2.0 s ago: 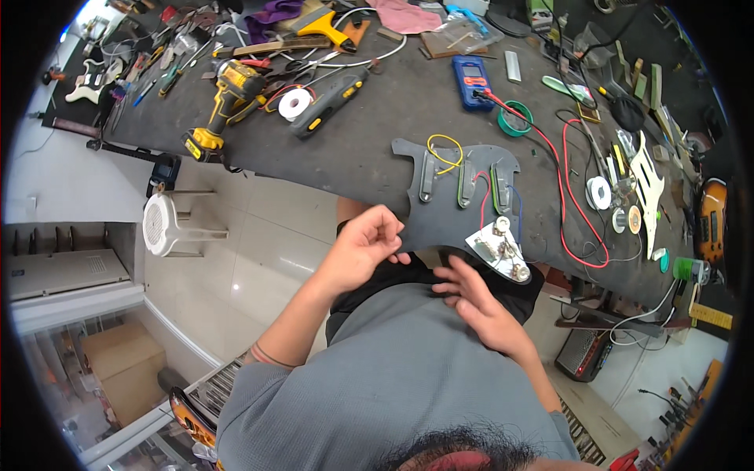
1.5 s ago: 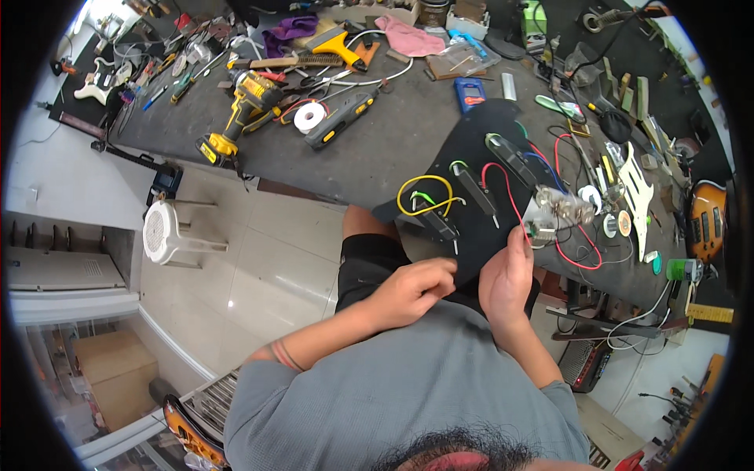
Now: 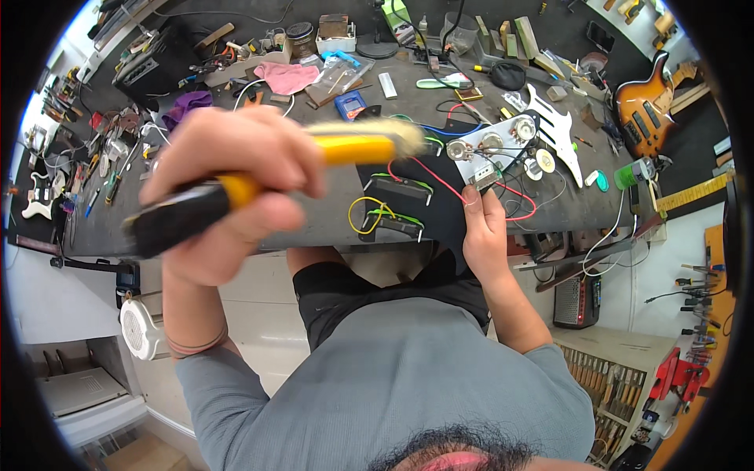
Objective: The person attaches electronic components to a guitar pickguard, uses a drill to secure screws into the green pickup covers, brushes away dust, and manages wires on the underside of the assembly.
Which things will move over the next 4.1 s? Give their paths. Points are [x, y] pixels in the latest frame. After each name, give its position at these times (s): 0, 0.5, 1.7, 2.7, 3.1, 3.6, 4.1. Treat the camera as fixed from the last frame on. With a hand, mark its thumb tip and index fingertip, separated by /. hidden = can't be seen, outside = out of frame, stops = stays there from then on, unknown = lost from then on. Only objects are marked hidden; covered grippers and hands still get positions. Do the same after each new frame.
black pickguard with pickups and wiring: [430, 183] [427, 189] [428, 180] [425, 169] [431, 162] [432, 160] [411, 183]
yellow and black paintbrush: [330, 150] [348, 164] [348, 191] [375, 189] [341, 228] [328, 247] [161, 165]
left hand: [299, 221]/[284, 176] [361, 205]/[334, 174] [368, 259]/[347, 233] [396, 278]/[361, 244] [366, 343]/[337, 294] [355, 344]/[329, 314] [124, 216]/[115, 189]
right hand: [467, 187]/[453, 179] [461, 193]/[445, 186] [459, 182]/[454, 207] [463, 176]/[447, 181] [473, 162]/[460, 183] [472, 163]/[460, 186] [459, 180]/[440, 191]

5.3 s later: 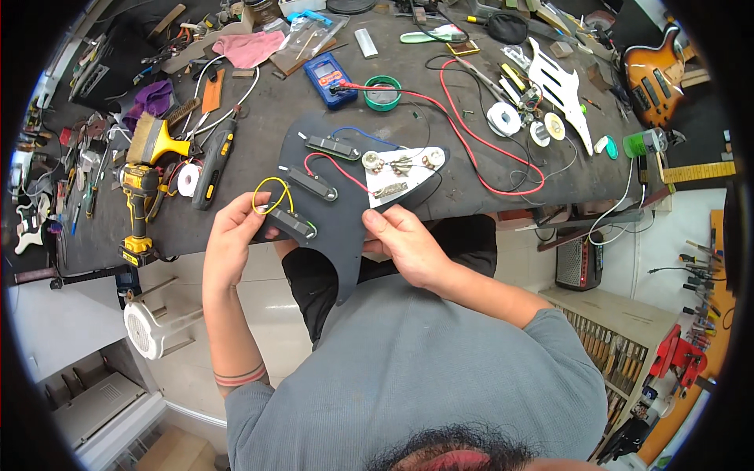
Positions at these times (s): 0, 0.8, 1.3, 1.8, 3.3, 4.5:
black pickguard with pickups and wiring: [336, 191] [338, 190] [332, 190] [337, 187] [351, 182] [351, 182]
left hand: [264, 205]/[274, 199] [263, 185]/[272, 182] [263, 182]/[271, 179] [255, 184]/[259, 171] [401, 247]/[412, 228] [393, 225]/[395, 215]
right hand: [370, 208]/[349, 215] [361, 223]/[350, 245] [431, 213]/[425, 201] [429, 190]/[434, 178] [414, 181]/[414, 174] [424, 170]/[414, 158]

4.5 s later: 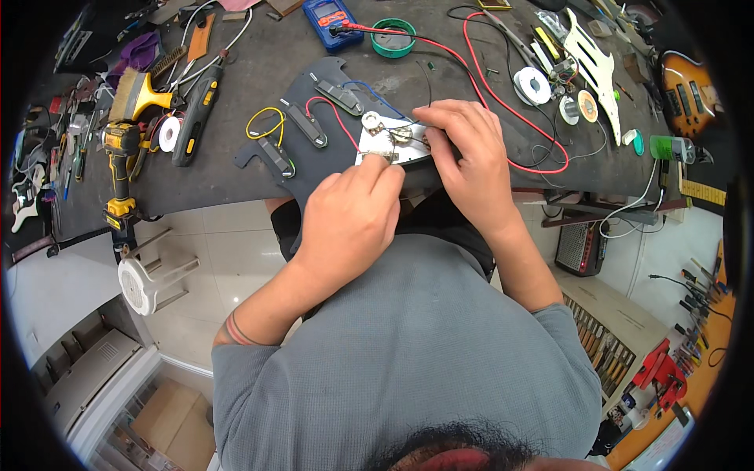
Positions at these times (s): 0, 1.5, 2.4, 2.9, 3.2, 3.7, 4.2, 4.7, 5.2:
left hand: [393, 189]/[397, 178] [332, 122]/[329, 116] [335, 134]/[344, 114] [334, 139]/[337, 125] [334, 139]/[336, 126] [335, 139]/[337, 129] [341, 143]/[342, 132] [346, 151]/[346, 137] [347, 150]/[349, 134]
right hand: [436, 130]/[425, 115] [420, 153]/[424, 138] [414, 158]/[403, 147] [421, 156]/[415, 142] [435, 153]/[432, 143] [422, 147]/[423, 139] [419, 144]/[425, 138] [425, 150]/[428, 142] [433, 163]/[436, 152]

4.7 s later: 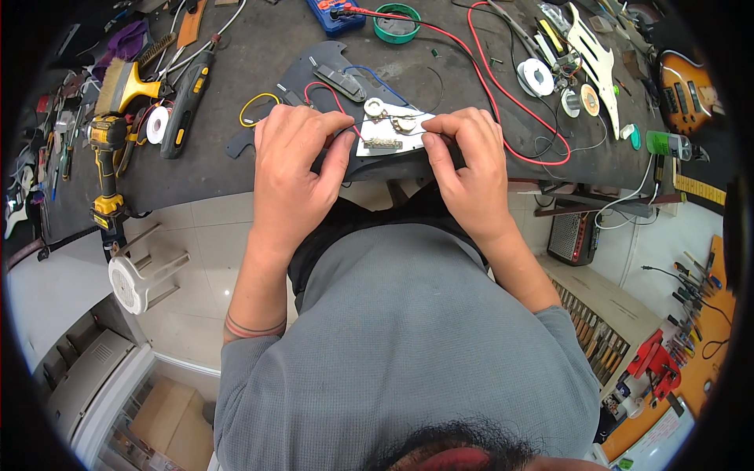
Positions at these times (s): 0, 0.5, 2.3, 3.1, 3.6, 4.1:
right hand: [429, 139]/[433, 131] [437, 152]/[440, 141] [440, 149]/[445, 132] [436, 159]/[433, 150] [440, 169]/[429, 155] [448, 173]/[429, 152]

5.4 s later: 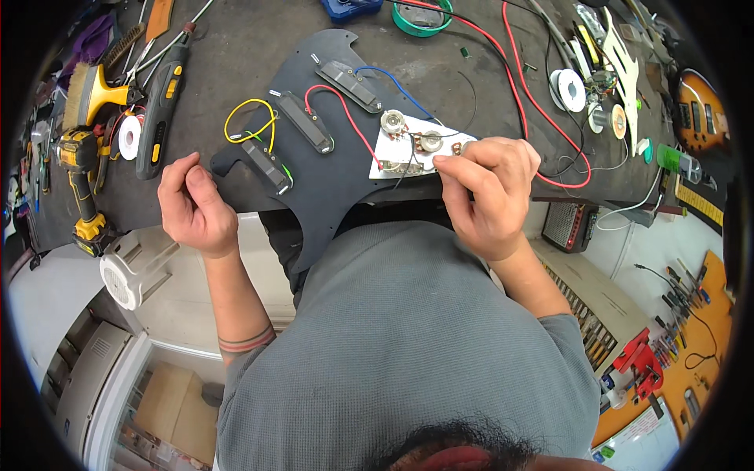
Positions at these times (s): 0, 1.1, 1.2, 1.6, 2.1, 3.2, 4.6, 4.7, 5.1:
left hand: [191, 167]/[190, 153] [212, 181]/[216, 169] [243, 225]/[252, 216] [309, 218]/[313, 219] [244, 221]/[246, 225] [339, 135]/[342, 114] [337, 226]/[358, 224] [343, 226]/[363, 228] [351, 215]/[381, 209]
right hand: [447, 172]/[442, 161] [477, 162]/[478, 152] [459, 123]/[466, 106] [448, 87]/[450, 83] [435, 197]/[449, 157] [430, 181]/[435, 175] [353, 270]/[353, 259] [371, 284]/[376, 274] [443, 240]/[443, 233]

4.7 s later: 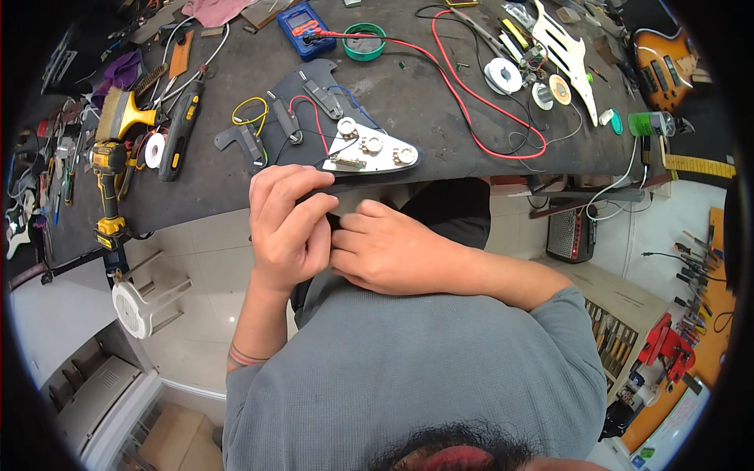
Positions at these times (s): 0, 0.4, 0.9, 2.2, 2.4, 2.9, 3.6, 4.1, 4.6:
left hand: [315, 204]/[327, 198] [321, 196]/[340, 183] [323, 210]/[339, 203] [275, 192]/[243, 165] [268, 191]/[243, 162] [188, 181]/[199, 174] [191, 183]/[193, 177] [187, 188]/[188, 182] [190, 179]/[191, 173]
right hand: [350, 269]/[354, 261] [408, 220]/[404, 209] [436, 182]/[433, 161] [376, 175]/[382, 132] [376, 178]/[384, 133] [428, 139]/[423, 126] [428, 141]/[419, 130] [427, 144]/[421, 127] [471, 71]/[464, 65]

